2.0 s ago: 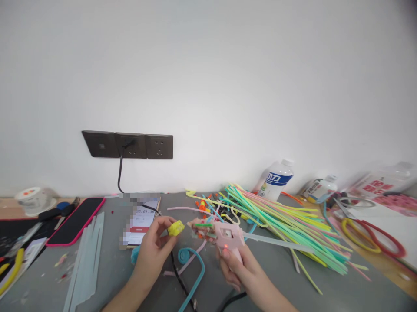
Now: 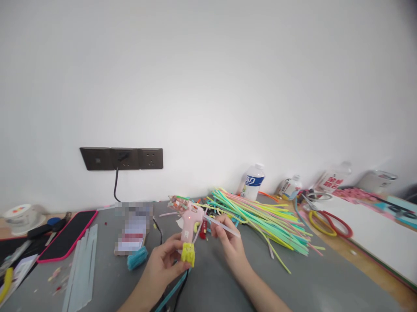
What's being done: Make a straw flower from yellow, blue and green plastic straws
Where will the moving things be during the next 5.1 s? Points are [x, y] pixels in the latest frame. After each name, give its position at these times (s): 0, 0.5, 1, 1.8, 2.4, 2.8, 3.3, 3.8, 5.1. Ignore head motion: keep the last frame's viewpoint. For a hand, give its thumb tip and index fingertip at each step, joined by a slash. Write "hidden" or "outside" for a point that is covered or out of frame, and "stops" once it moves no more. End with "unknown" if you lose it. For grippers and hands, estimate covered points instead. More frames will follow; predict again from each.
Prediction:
pink hot glue gun: [190, 218] [194, 228] [188, 232] [193, 236] [244, 255] [246, 268] [245, 246] [214, 233] [197, 201]
folded yellow straw piece: [188, 254] [196, 273] [195, 274] [202, 285] [168, 238] [168, 229] outside outside [158, 293]
left hand: [191, 263]/[190, 256] [197, 285]/[196, 272] [199, 284]/[197, 271] [206, 300]/[203, 279] [169, 249]/[172, 239] [168, 237]/[168, 231] outside/[176, 305] outside outside/[161, 292]
right hand: [217, 225]/[214, 231] [219, 227]/[214, 242] [215, 234]/[210, 251] [199, 244]/[188, 238] [247, 261]/[232, 258] [244, 275]/[238, 279] [247, 248]/[235, 261] [213, 244]/[213, 248] [194, 211]/[193, 207]

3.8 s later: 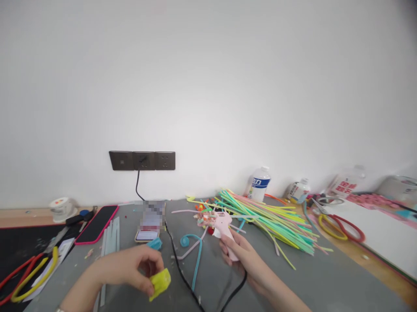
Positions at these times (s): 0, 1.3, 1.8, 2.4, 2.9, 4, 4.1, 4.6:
pink hot glue gun: [222, 225] [206, 199] [194, 208] stops
folded yellow straw piece: [160, 283] [175, 270] [175, 273] [174, 273] [174, 274] [199, 235] stops
blue straw with coiled end: [199, 249] [199, 249] [199, 249] [199, 249] [197, 230] [217, 247] stops
left hand: [154, 306]/[161, 286] [173, 285]/[177, 270] [171, 290]/[176, 272] [172, 288]/[175, 271] [171, 290]/[175, 272] [199, 239]/[201, 230] [202, 242]/[204, 236] [200, 240]/[201, 234]
right hand: [221, 233]/[221, 238] [203, 208]/[202, 205] [196, 219]/[195, 219] [190, 228]/[184, 226] [185, 220]/[182, 215] [207, 225]/[211, 232] [206, 225]/[210, 232] [207, 226]/[209, 236]

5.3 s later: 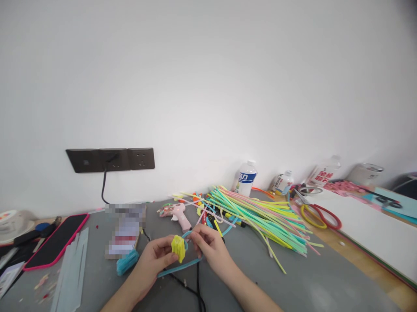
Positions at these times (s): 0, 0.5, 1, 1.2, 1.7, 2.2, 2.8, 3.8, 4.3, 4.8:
folded yellow straw piece: [178, 248] [181, 253] [178, 246] [177, 246] [178, 250] [162, 229] [174, 245] stops
blue straw with coiled end: [196, 259] [199, 273] [197, 276] [187, 270] [184, 241] [197, 283] [190, 283] stops
left hand: [180, 255]/[183, 250] [181, 262]/[185, 252] [179, 254]/[183, 244] [179, 254]/[183, 244] [180, 257]/[183, 246] [163, 235]/[160, 227] [174, 248]/[175, 240] [169, 245]/[171, 242] [172, 246]/[173, 244] [172, 249]/[174, 243]
right hand: [191, 231]/[189, 242] [190, 233]/[187, 236] [189, 240]/[194, 245] [185, 243]/[190, 247] [183, 244]/[189, 249] [190, 247]/[192, 250] [187, 247]/[190, 252] [184, 247]/[188, 253] stops

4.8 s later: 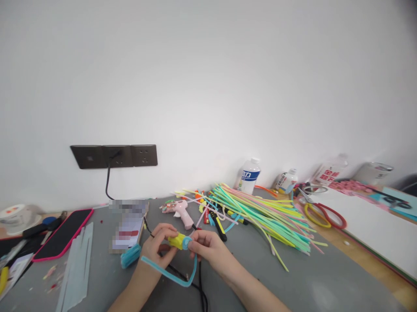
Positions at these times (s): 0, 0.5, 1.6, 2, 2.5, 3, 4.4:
blue straw with coiled end: [192, 278] [191, 279] [195, 263] [195, 268] [195, 262] [194, 272] [177, 259]
left hand: [174, 244]/[177, 239] [180, 245]/[179, 237] [176, 234]/[175, 236] [177, 236]/[175, 237] [176, 235]/[172, 235] [178, 237]/[176, 240] [170, 230]/[170, 229]
right hand: [186, 242]/[191, 248] [186, 241]/[192, 248] [190, 240]/[189, 224] [189, 241]/[186, 234] [194, 236]/[198, 215] [187, 248]/[187, 232] [204, 225]/[199, 217]

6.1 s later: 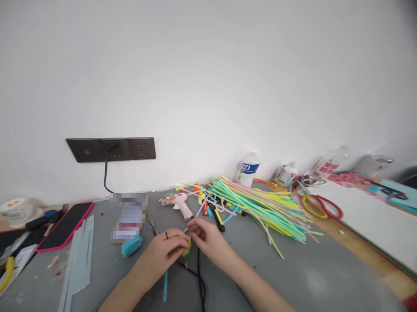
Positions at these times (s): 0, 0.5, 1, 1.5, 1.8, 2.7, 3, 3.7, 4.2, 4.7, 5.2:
right hand: [192, 234]/[186, 229] [185, 238]/[183, 234] [183, 242]/[190, 242] [183, 242]/[192, 242] [184, 242]/[192, 243] [199, 222]/[191, 238] [258, 180]/[244, 187] [250, 207]/[240, 199] [252, 206]/[242, 200] [248, 197]/[245, 199] [242, 198]/[240, 196]

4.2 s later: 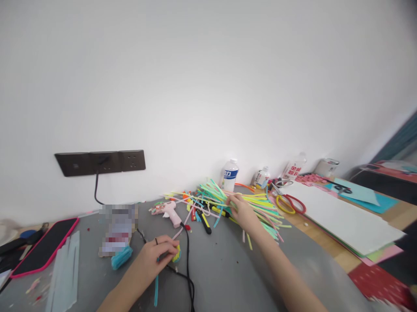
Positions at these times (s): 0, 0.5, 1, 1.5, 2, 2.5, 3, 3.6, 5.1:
small bunch of green straws: hidden hidden hidden [228, 185] [229, 200] [232, 193] [240, 144] [222, 178] [207, 206]
left hand: [172, 251]/[177, 257] [173, 251]/[177, 257] [173, 251]/[177, 257] [171, 251]/[176, 258] [171, 251]/[177, 256] [171, 251]/[177, 256] [171, 251]/[177, 256] [171, 251]/[177, 257] [170, 249]/[178, 235]
right hand: [234, 209]/[226, 203] [230, 200]/[228, 203] [226, 202]/[224, 200] [223, 183]/[220, 183] [218, 199]/[214, 201] [224, 184]/[217, 188] [243, 134]/[236, 143] [213, 173]/[215, 175] [203, 186]/[205, 201]

